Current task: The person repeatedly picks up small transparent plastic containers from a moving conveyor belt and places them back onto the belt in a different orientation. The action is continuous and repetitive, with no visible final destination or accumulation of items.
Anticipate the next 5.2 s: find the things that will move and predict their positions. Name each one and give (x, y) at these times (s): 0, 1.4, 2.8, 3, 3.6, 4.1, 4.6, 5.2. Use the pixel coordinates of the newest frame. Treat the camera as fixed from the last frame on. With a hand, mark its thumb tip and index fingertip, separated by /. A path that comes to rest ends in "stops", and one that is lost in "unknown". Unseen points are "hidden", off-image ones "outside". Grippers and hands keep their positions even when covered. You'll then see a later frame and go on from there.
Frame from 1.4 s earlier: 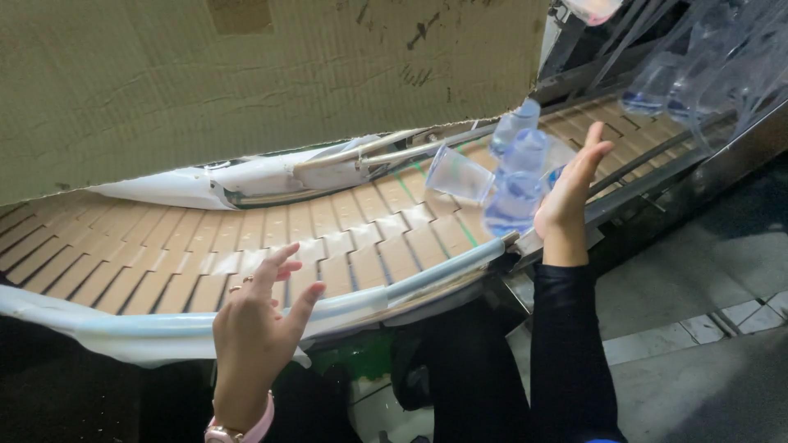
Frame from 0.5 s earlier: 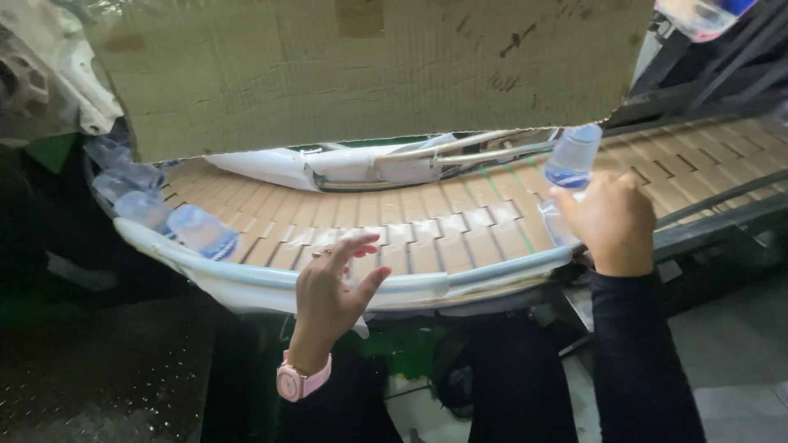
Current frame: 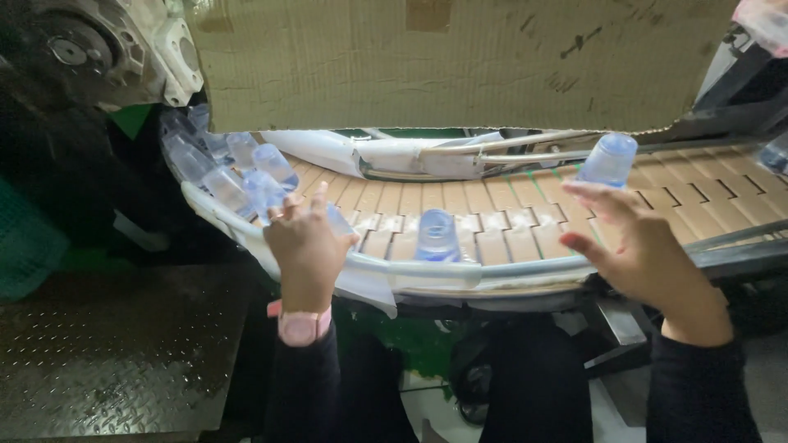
clear plastic water cup: hidden hidden (617, 232) (618, 230) (662, 185) (735, 153) hidden hidden
left hand: (358, 237)/(320, 186) (395, 269)/(374, 221) (460, 264)/(448, 207) (459, 267)/(446, 219) (330, 249)/(292, 202) (416, 243)/(392, 194) (502, 241)/(492, 171) (420, 269)/(403, 212)
right hand: (566, 241)/(567, 188) outside (741, 202)/(739, 166) (661, 187)/(641, 160) (635, 195)/(649, 163) (606, 227)/(611, 175) (683, 178)/(681, 167) outside/(763, 145)

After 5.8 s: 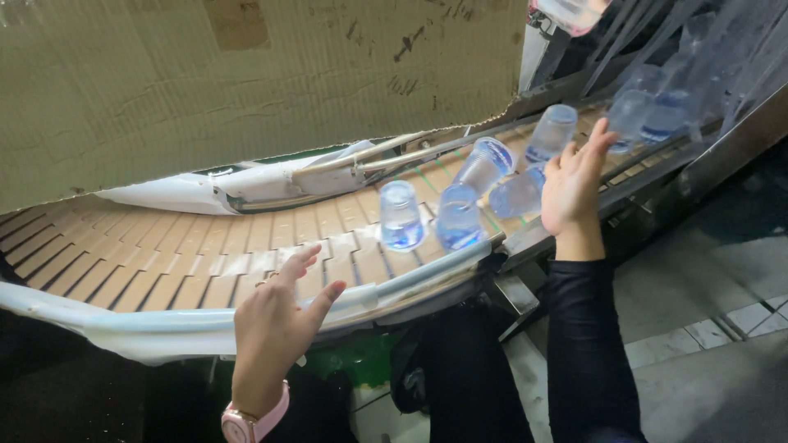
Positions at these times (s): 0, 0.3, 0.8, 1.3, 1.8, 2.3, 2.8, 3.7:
left hand: (341, 281)/(316, 249) (343, 283)/(316, 250) (317, 305)/(299, 262) (139, 256)/(61, 234) (275, 227)/(283, 214) (348, 204)/(352, 156) (332, 290)/(308, 238) (348, 283)/(320, 257)
right hand: (616, 142)/(596, 118) (536, 143)/(495, 121) (459, 186)/(454, 162) (461, 182)/(457, 160) (461, 180)/(456, 162) (421, 231)/(410, 186) (541, 138)/(532, 164) (612, 142)/(609, 124)

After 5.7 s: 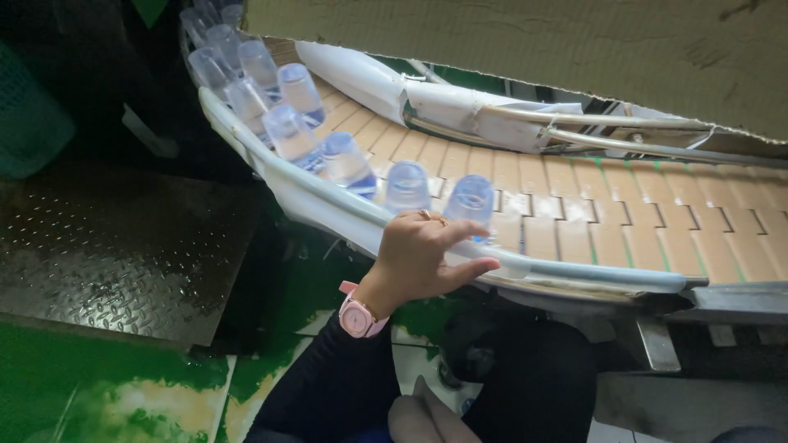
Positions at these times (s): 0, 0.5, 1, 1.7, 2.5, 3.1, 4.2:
clear plastic water cup: hidden hidden hidden (639, 219) (784, 181) (705, 193) hidden
clear plastic water cup: hidden hidden hidden (476, 195) (476, 195) (525, 142) (772, 146)
left hand: (492, 267)/(482, 234) (496, 280)/(486, 239) (500, 277)/(492, 235) (502, 274)/(484, 234) (610, 284)/(609, 181) (554, 211)/(564, 157) (542, 185)/(564, 125)

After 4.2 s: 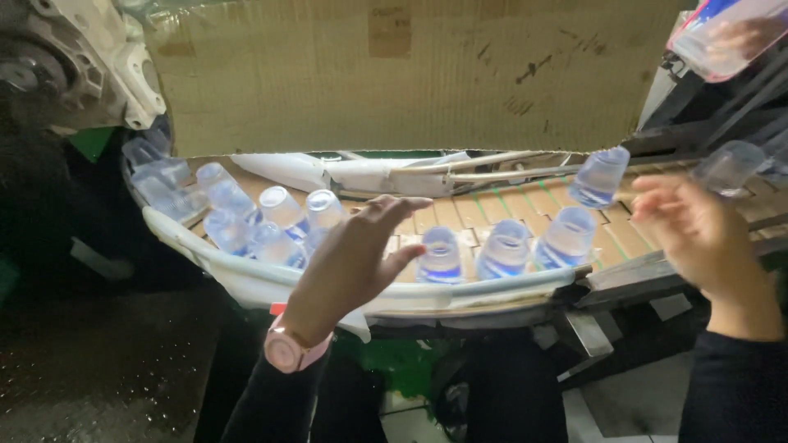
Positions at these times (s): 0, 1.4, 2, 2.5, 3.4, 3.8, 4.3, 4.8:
clear plastic water cup: hidden (604, 239) (566, 200) (626, 170) hidden hidden hidden hidden
clear plastic water cup: hidden (498, 252) (498, 252) (556, 211) (728, 147) hidden hidden hidden
clear plastic water cup: hidden hidden hidden hidden hidden hidden (235, 217) (373, 247)
left hand: (426, 252)/(427, 202) (414, 258)/(381, 258) (408, 251)/(368, 232) (402, 251)/(374, 236) (382, 261)/(369, 257) (380, 266)/(370, 259) (357, 243)/(363, 248) (397, 261)/(375, 233)
right hand: (639, 213)/(637, 190) (663, 179)/(634, 168) (546, 202)/(582, 184) (546, 210)/(581, 188) (630, 194)/(636, 146) (577, 205)/(568, 195) (669, 182)/(683, 176) (504, 276)/(494, 248)

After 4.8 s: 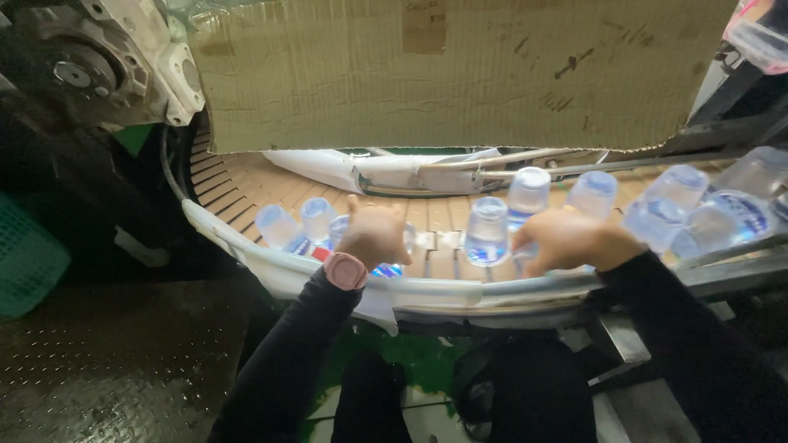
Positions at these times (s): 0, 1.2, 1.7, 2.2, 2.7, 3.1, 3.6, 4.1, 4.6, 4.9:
clear plastic water cup: hidden (528, 196) (580, 172) (681, 153) hidden hidden hidden hidden hidden hidden
clear plastic water cup: (392, 246) (428, 225) (515, 188) hidden hidden hidden hidden hidden hidden hidden
clear plastic water cup: hidden hidden hidden hidden hidden hidden hidden (413, 228) (413, 228) (610, 191)
left hand: (415, 260)/(394, 231) (432, 195)/(470, 175) (442, 260)/(434, 213) (402, 247)/(409, 230) (455, 234)/(457, 159) (430, 238)/(414, 188) (413, 249)/(400, 206) (430, 257)/(420, 216) (446, 246)/(427, 224) (444, 247)/(424, 225)
right hand: (525, 280)/(516, 250) (548, 233)/(559, 215) (574, 195)/(596, 162) (618, 200)/(638, 172) (616, 204)/(595, 221) (599, 213)/(538, 236) (772, 191)/outside (726, 170)/(714, 147) (701, 169)/(660, 152) (560, 205)/(591, 173)

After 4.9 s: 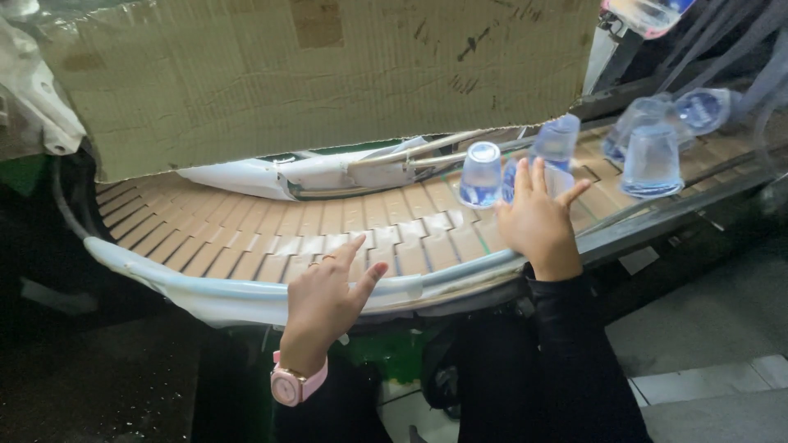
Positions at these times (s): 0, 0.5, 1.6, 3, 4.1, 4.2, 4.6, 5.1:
clear plastic water cup: (539, 182) (530, 153) hidden hidden hidden hidden hidden hidden
clear plastic water cup: hidden hidden hidden (483, 169) (483, 169) (483, 169) (566, 173) (480, 154)
left hand: (386, 264)/(364, 241) (367, 282)/(357, 244) (368, 232)/(331, 213) (368, 262)/(357, 224) (398, 242)/(369, 231) (397, 244)/(369, 233) (393, 251)/(380, 230) (240, 247)/(213, 217)
right hand: (498, 198)/(522, 162) (481, 226)/(457, 179) (532, 168)/(528, 159) (682, 144)/(682, 131) (637, 137)/(637, 121) (607, 136)/(619, 114) (513, 196)/(526, 180) (514, 179)/(515, 149)

